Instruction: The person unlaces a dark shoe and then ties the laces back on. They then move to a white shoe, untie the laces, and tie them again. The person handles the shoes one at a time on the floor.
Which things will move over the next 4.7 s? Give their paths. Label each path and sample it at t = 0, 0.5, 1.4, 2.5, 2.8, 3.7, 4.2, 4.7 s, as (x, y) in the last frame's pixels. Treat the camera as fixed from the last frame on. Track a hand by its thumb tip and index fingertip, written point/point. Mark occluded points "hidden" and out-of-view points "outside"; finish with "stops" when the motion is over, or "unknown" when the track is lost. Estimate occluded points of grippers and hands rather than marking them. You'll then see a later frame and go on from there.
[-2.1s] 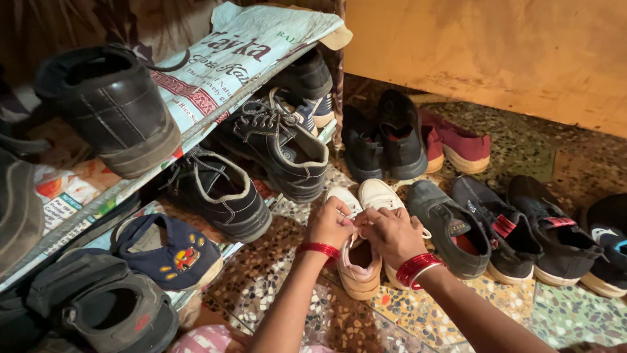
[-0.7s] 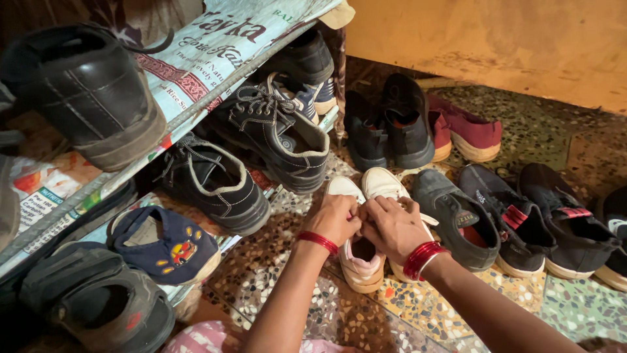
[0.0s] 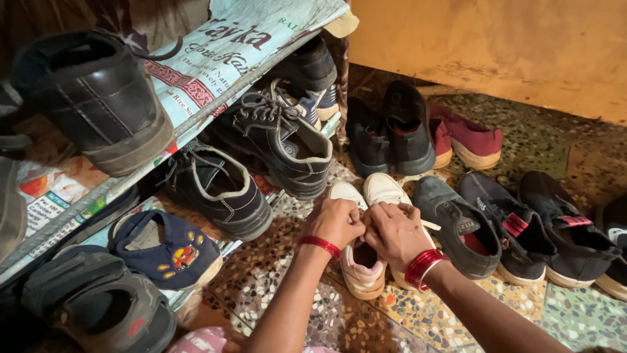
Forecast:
left hand: (359, 225)/(354, 221) (355, 216)/(352, 217) (359, 207)/(352, 210) (356, 197)/(354, 191) (357, 218)/(356, 216) (357, 215)/(349, 213) (360, 195)/(357, 204) (360, 231)/(357, 222)

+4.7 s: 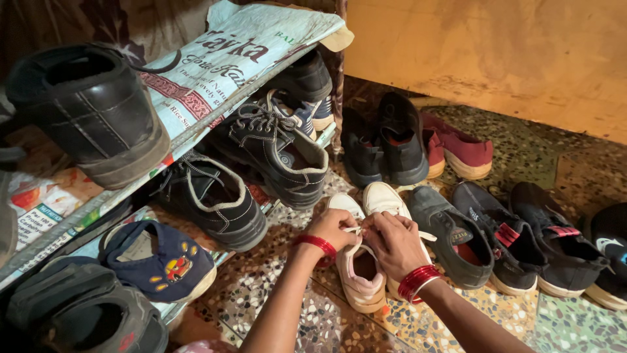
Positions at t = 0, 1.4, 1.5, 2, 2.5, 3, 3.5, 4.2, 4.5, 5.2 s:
white and pink sneaker: (358, 255) (359, 255) (362, 256) (360, 253) (358, 259) (402, 252) (555, 181) (549, 173) (560, 171) (560, 171)
white and pink sneaker: (391, 219) (391, 219) (391, 219) (391, 219) (408, 244) (493, 228) outside (615, 177) stops
left hand: (355, 238)/(352, 230) (358, 250)/(346, 221) (361, 254)/(349, 224) (345, 241)/(341, 228) (352, 250)/(346, 219) (389, 245)/(371, 224) (490, 224)/(465, 200) (529, 230)/(499, 216) (532, 244)/(508, 212) (489, 258)/(495, 218)
right hand: (367, 234)/(367, 229) (367, 247)/(379, 217) (371, 243)/(379, 213) (382, 241)/(387, 218) (381, 286)/(376, 249) (426, 318)/(427, 272) (554, 226)/(563, 168) (547, 181)/(566, 149) (504, 221)/(528, 195) (495, 257)/(480, 239)

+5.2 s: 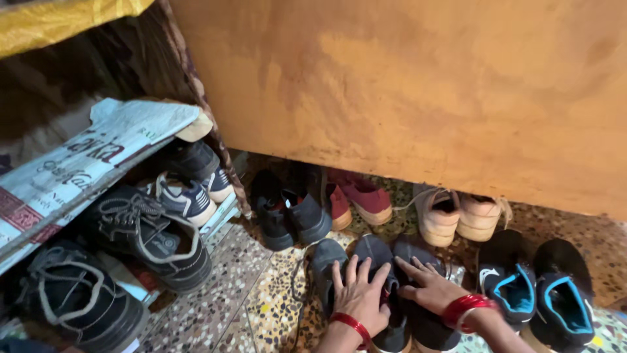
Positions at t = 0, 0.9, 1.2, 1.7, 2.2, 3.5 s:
black lace-up shoe with grey trim: (80, 299) (80, 299) (80, 299) (80, 287) (76, 288) (145, 298)
black lace-up shoe with grey trim: (152, 238) (152, 238) (152, 238) (142, 234) (164, 240) (270, 266)
left hand: (383, 305)/(385, 264) (273, 284)/(277, 272) (134, 272)/(137, 266) (139, 300)/(115, 287) (138, 301)/(116, 291) (227, 347)/(211, 328)
right hand: (401, 299)/(391, 281) (311, 297)/(301, 246) (203, 319)/(190, 262) (169, 295)/(157, 244) (184, 277)/(185, 273) (276, 346)/(285, 307)

